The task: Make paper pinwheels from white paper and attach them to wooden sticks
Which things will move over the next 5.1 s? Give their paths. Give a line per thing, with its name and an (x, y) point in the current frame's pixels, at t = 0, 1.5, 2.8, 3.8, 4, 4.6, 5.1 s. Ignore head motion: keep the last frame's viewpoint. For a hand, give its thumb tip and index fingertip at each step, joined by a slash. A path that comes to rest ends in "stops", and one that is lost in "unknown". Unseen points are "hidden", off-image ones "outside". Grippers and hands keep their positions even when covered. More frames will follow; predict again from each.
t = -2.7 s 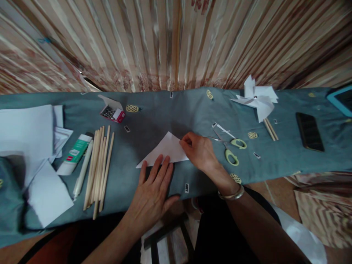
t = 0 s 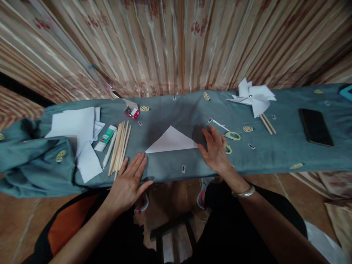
creased white paper square: (171, 142) (169, 123) (133, 114) (124, 114) (126, 115) (128, 116) (130, 115)
green-handled scissors: (228, 139) (228, 139) (222, 138) (164, 152) (166, 151) (168, 151) (169, 150)
left hand: (152, 182)/(148, 158) (163, 131)/(162, 134) (153, 128)/(148, 125) (146, 124)/(141, 123) (149, 125)/(144, 123) (151, 125)/(147, 123) (152, 125)/(147, 123)
right hand: (201, 143)/(203, 130) (179, 143)/(173, 146) (227, 146)/(224, 138) (161, 154)/(152, 152) (163, 154)/(154, 151) (163, 154)/(157, 150) (163, 156)/(159, 150)

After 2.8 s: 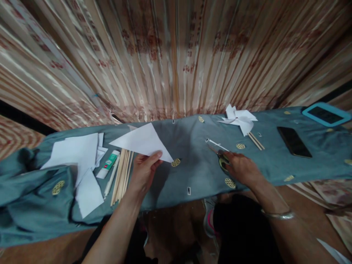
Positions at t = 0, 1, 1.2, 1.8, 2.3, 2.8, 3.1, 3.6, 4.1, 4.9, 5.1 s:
creased white paper square: (145, 142) (136, 141) (138, 142) (139, 142) (140, 141) (144, 142) (144, 142) (147, 142) (151, 145) (157, 145) (158, 145)
green-handled scissors: (222, 156) (170, 173) (171, 172) (173, 172) (174, 171) (176, 171) (176, 171) (177, 171) (180, 172) (184, 172) (185, 172)
left hand: (163, 153)/(157, 149) (156, 150)/(150, 148) (159, 151)/(153, 148) (160, 150)/(155, 148) (161, 150)/(155, 148) (163, 151)/(157, 148) (164, 151)/(157, 148) (166, 153)/(161, 149) (170, 156)/(166, 155) (176, 157)/(172, 156) (177, 158)/(173, 156)
right hand: (228, 164)/(224, 156) (173, 178)/(161, 175) (174, 178)/(162, 174) (174, 177)/(164, 173) (173, 179)/(166, 173) (174, 179)/(167, 174) (173, 178)/(167, 174) (173, 179)/(168, 174) (172, 179)/(170, 175) (176, 178)/(176, 178) (177, 180)/(176, 178)

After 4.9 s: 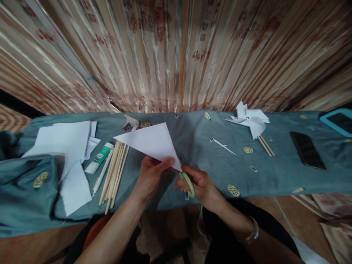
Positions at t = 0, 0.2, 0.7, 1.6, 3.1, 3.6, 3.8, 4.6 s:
creased white paper square: (155, 142) (156, 142) (161, 144) (171, 147) (171, 149) (172, 150) (173, 150) (176, 150)
green-handled scissors: (185, 177) (186, 177) (190, 177) (198, 178) (199, 177) (199, 177) (199, 176) (201, 178)
left hand: (177, 159)/(172, 156) (178, 159)/(173, 156) (182, 161)/(176, 157) (191, 165)/(184, 161) (184, 158)/(180, 157) (186, 159)/(182, 159) (186, 159)/(183, 159) (189, 159)/(186, 159)
right hand: (174, 183)/(175, 180) (175, 184)/(174, 180) (180, 181)/(178, 179) (187, 180)/(184, 179) (190, 180)/(185, 180) (190, 181)/(185, 178) (190, 180)/(185, 176) (191, 179)/(188, 178)

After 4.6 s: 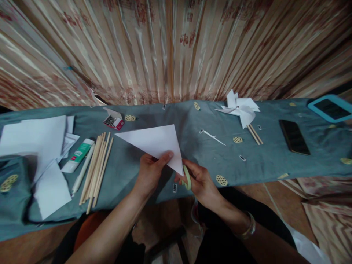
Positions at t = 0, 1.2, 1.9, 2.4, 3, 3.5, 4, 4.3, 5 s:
creased white paper square: (159, 144) (150, 151) (157, 161) (153, 158) (155, 161) (164, 164) (158, 166) (159, 166) (156, 170)
green-handled scissors: (186, 172) (220, 147) (223, 147) stops
left hand: (173, 152)/(171, 153) (163, 160)/(157, 156) (167, 180)/(164, 170) (160, 175)/(159, 162) (122, 148)/(142, 151) (148, 185)/(172, 173) (147, 184)/(155, 181) (147, 185)/(158, 178) (139, 183)/(141, 169)
right hand: (175, 173)/(174, 172) (220, 151)/(226, 145) (205, 144)/(200, 142) (170, 158)/(168, 160) (157, 171)/(154, 166) (167, 168)/(167, 144) (172, 160)/(171, 140) (177, 173)/(164, 169) (169, 170)/(170, 170)

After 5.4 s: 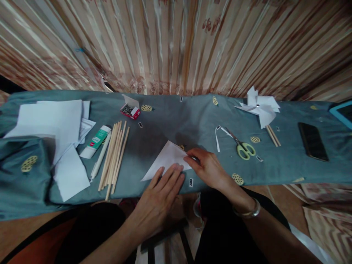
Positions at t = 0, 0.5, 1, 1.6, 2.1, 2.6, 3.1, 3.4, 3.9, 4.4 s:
left hand: (176, 194)/(185, 178) (181, 196)/(180, 170) (181, 195)/(179, 167) (180, 194)/(178, 167) (178, 193)/(178, 167) (156, 201)/(159, 176) (149, 209)/(149, 182) (150, 209)/(149, 183) (149, 207)/(149, 181) (148, 205)/(149, 180)
right hand: (185, 157)/(185, 160) (184, 154)/(185, 156) (184, 153)/(185, 156) (184, 153)/(184, 155) (180, 165)/(182, 149) (195, 162)/(192, 149) (206, 159)/(196, 151) (189, 158)/(186, 153) (190, 159)/(189, 161) (191, 162)/(189, 160)

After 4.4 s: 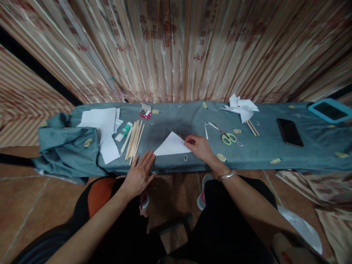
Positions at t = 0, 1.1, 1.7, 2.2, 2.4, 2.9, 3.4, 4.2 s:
creased white paper square: (173, 146) (171, 136) (176, 124) (177, 119) (170, 114) (166, 110) (161, 104) (161, 105)
green-handled scissors: (225, 135) (225, 135) (225, 135) (225, 135) (219, 128) (223, 136) (200, 142) (186, 143)
left hand: (156, 172)/(157, 156) (160, 128)/(159, 123) (165, 125)/(162, 124) (166, 121)/(163, 120) (160, 117)/(156, 115) (156, 113)/(153, 112) (153, 110)/(148, 107) (151, 111)/(148, 108)
right hand: (185, 143)/(184, 143) (185, 139)/(180, 134) (192, 121)/(205, 106) (185, 118)/(183, 119) (215, 121)/(213, 120) (227, 138)/(226, 135) (200, 136)/(195, 134) (184, 138)/(177, 138)

